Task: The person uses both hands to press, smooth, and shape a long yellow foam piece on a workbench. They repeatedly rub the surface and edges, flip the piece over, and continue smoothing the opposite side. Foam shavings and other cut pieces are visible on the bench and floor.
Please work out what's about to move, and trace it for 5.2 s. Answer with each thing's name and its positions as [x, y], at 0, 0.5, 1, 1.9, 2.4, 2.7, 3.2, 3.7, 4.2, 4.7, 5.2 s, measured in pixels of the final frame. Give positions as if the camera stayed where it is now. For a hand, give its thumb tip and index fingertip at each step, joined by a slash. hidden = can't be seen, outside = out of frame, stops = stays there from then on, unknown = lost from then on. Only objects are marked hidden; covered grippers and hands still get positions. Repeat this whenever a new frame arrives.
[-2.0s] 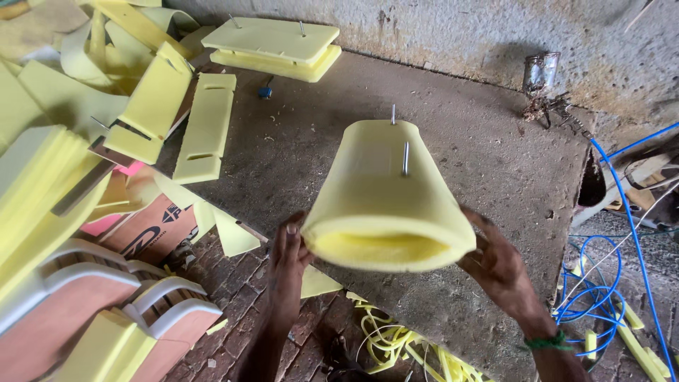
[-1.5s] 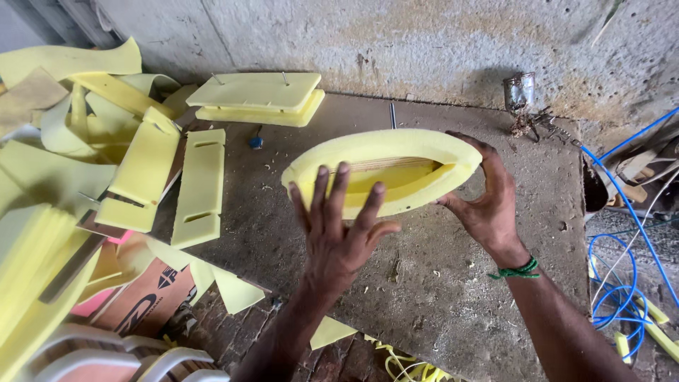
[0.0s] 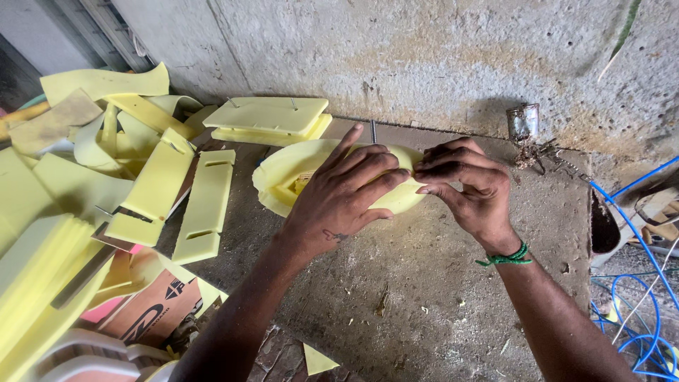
long yellow foam-wrapped panel with bolts: [342, 178] [337, 169] [338, 168] [347, 175] [351, 176] [361, 181] [368, 181] [374, 180] [377, 180] [381, 179] [383, 179]
left hand: [390, 222]/[407, 172] [381, 211]/[398, 160] [380, 208]/[395, 148] [393, 214]/[410, 146] [400, 215]/[412, 133] [383, 226]/[386, 135] [386, 202]/[386, 160] [389, 196]/[389, 162] [395, 189]/[393, 146] [400, 184]/[394, 134] [378, 208]/[373, 153]
right hand: [419, 192]/[420, 176] [422, 171]/[426, 160] [418, 182]/[449, 131] [412, 187]/[442, 125] [412, 190]/[442, 136] [414, 185]/[437, 148] [418, 184]/[441, 144] [410, 189]/[442, 127] [406, 191]/[436, 126] [404, 193]/[423, 142] [402, 193]/[421, 149]

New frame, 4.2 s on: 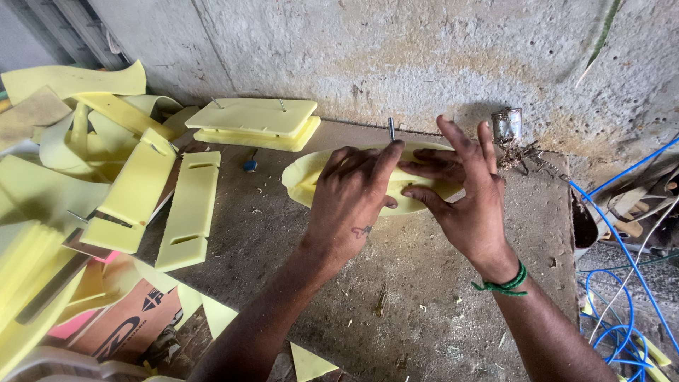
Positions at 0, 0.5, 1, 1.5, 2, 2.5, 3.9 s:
long yellow foam-wrapped panel with bolts: [380, 178] [384, 178] [386, 177] [394, 176] [401, 176] [407, 179] [423, 170]
left hand: [395, 188]/[395, 145] [401, 183]/[398, 132] [379, 207]/[375, 152] [391, 204]/[391, 148] [397, 199]/[402, 128] [373, 215]/[371, 150] [355, 183]/[337, 146]
right hand: [409, 190]/[441, 124] [406, 191]/[428, 140] [405, 191]/[427, 147] [409, 189]/[434, 155] [403, 196]/[426, 154] [400, 193]/[424, 151] [412, 179]/[449, 130]

